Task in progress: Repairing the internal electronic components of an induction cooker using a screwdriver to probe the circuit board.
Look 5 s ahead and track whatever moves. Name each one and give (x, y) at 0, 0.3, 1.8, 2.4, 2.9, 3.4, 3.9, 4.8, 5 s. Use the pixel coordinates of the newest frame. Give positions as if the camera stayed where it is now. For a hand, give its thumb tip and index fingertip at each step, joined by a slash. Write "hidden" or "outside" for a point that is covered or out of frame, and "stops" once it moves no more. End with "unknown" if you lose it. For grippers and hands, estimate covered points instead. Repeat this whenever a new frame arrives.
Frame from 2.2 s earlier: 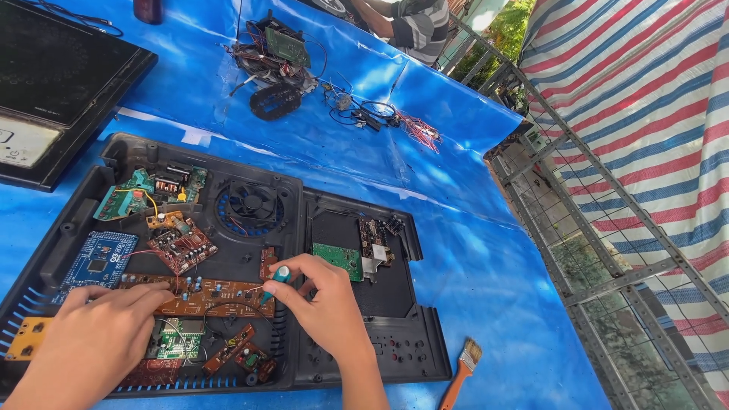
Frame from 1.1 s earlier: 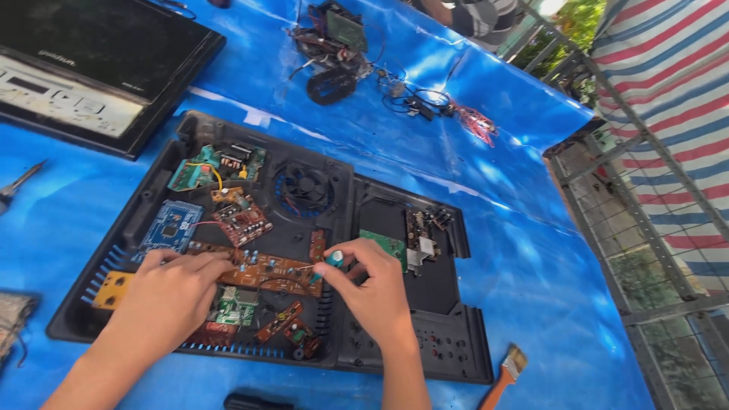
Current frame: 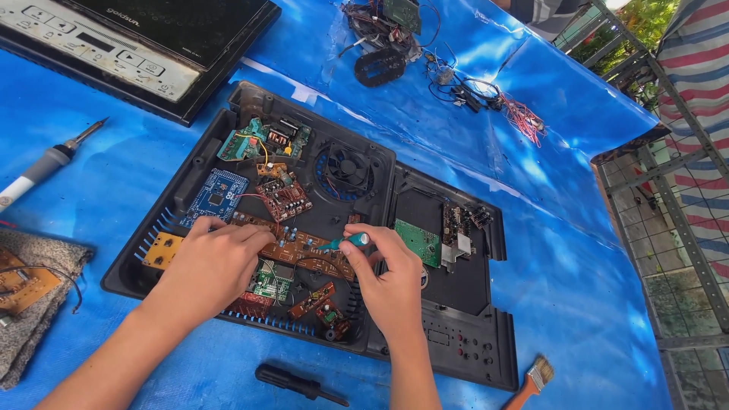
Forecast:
left hand: (253, 252)/(268, 242) (253, 251)/(269, 242) (250, 257)/(263, 237) (239, 245)/(259, 236) (241, 246)/(259, 236) (245, 252)/(259, 239) stops
right hand: (346, 244)/(347, 229) (346, 247)/(342, 229) (341, 248)/(338, 231) (335, 249)/(342, 239) (339, 248)/(344, 234) (340, 249)/(342, 234) (337, 250)/(347, 244) (351, 246)/(356, 239) (347, 246)/(351, 237)

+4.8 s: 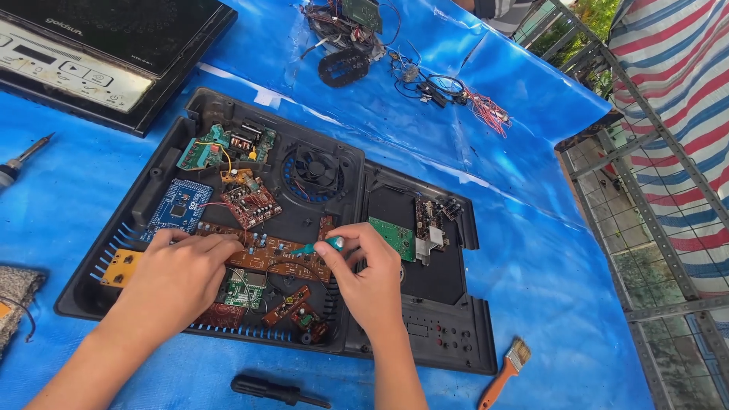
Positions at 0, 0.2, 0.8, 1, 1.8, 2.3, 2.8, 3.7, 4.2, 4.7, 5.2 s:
right hand: (321, 247)/(327, 240) (317, 247)/(321, 238) (310, 250)/(329, 243) (316, 248)/(334, 242) (322, 245)/(327, 235) (319, 246)/(317, 232) (311, 248)/(320, 238) (315, 247)/(312, 230) stops

